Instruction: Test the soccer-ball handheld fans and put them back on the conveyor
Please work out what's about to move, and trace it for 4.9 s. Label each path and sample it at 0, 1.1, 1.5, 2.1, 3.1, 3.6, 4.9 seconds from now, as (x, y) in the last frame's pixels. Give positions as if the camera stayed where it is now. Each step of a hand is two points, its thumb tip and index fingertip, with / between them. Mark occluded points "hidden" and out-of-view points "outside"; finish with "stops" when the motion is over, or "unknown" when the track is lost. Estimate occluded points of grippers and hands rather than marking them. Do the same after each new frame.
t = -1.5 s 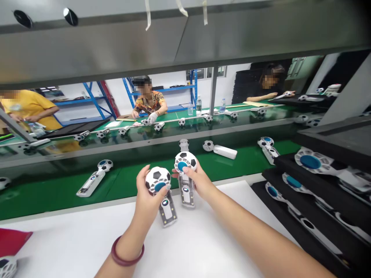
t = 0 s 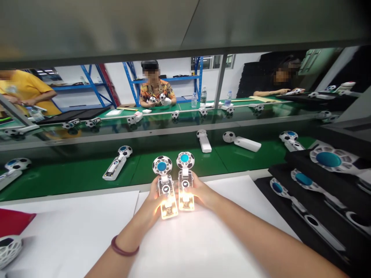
soccer-ball handheld fan: (166, 187) (166, 187) (166, 187) (167, 188) (148, 171) (135, 159) (189, 191)
soccer-ball handheld fan: (185, 181) (184, 183) (184, 183) (185, 183) (227, 152) (267, 122) (234, 154)
right hand: (181, 189)/(182, 173) (182, 196)/(181, 174) stops

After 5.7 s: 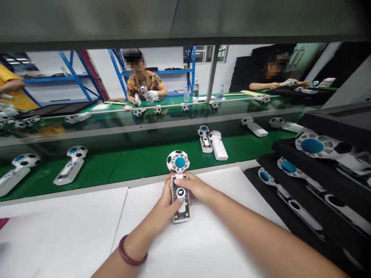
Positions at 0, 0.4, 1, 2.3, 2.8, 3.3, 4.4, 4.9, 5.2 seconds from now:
soccer-ball handheld fan: (180, 186) (179, 185) (178, 192) hidden (186, 142) (229, 133) stops
soccer-ball handheld fan: (71, 165) (71, 165) (71, 165) (71, 165) (112, 158) hidden (188, 164) (199, 165) (186, 171)
soccer-ball handheld fan: (17, 173) (17, 173) (17, 173) (17, 173) (17, 173) hidden hidden hidden (163, 174)
left hand: (183, 194)/(174, 175) (185, 199)/(176, 175) (191, 209)/(181, 179) (144, 176)/(149, 174) (120, 163)/(112, 166) unknown
right hand: (173, 181)/(168, 178) (173, 180)/(167, 179) (180, 186)/(176, 189) unknown

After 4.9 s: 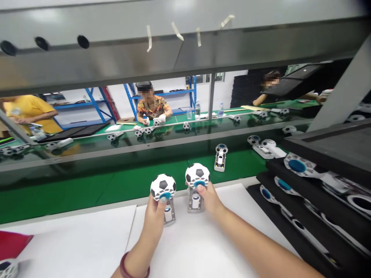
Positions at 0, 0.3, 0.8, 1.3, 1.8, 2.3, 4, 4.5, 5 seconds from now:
soccer-ball handheld fan: (197, 187) (190, 190) (187, 193) (186, 193) (185, 194) (185, 194) hidden hidden (203, 153)
soccer-ball handheld fan: (165, 198) (172, 195) (168, 191) (168, 193) (168, 192) (168, 193) hidden hidden (143, 162)
left hand: (165, 193)/(164, 188) (172, 199)/(168, 193) (176, 203)/(170, 189) (175, 205)/(168, 189) (176, 204)/(168, 190) (176, 207)/(168, 190) unknown
right hand: (195, 183)/(191, 179) (188, 186)/(187, 184) (186, 203)/(185, 185) (185, 201)/(186, 186) (186, 206)/(185, 187) (185, 209)/(184, 187) unknown

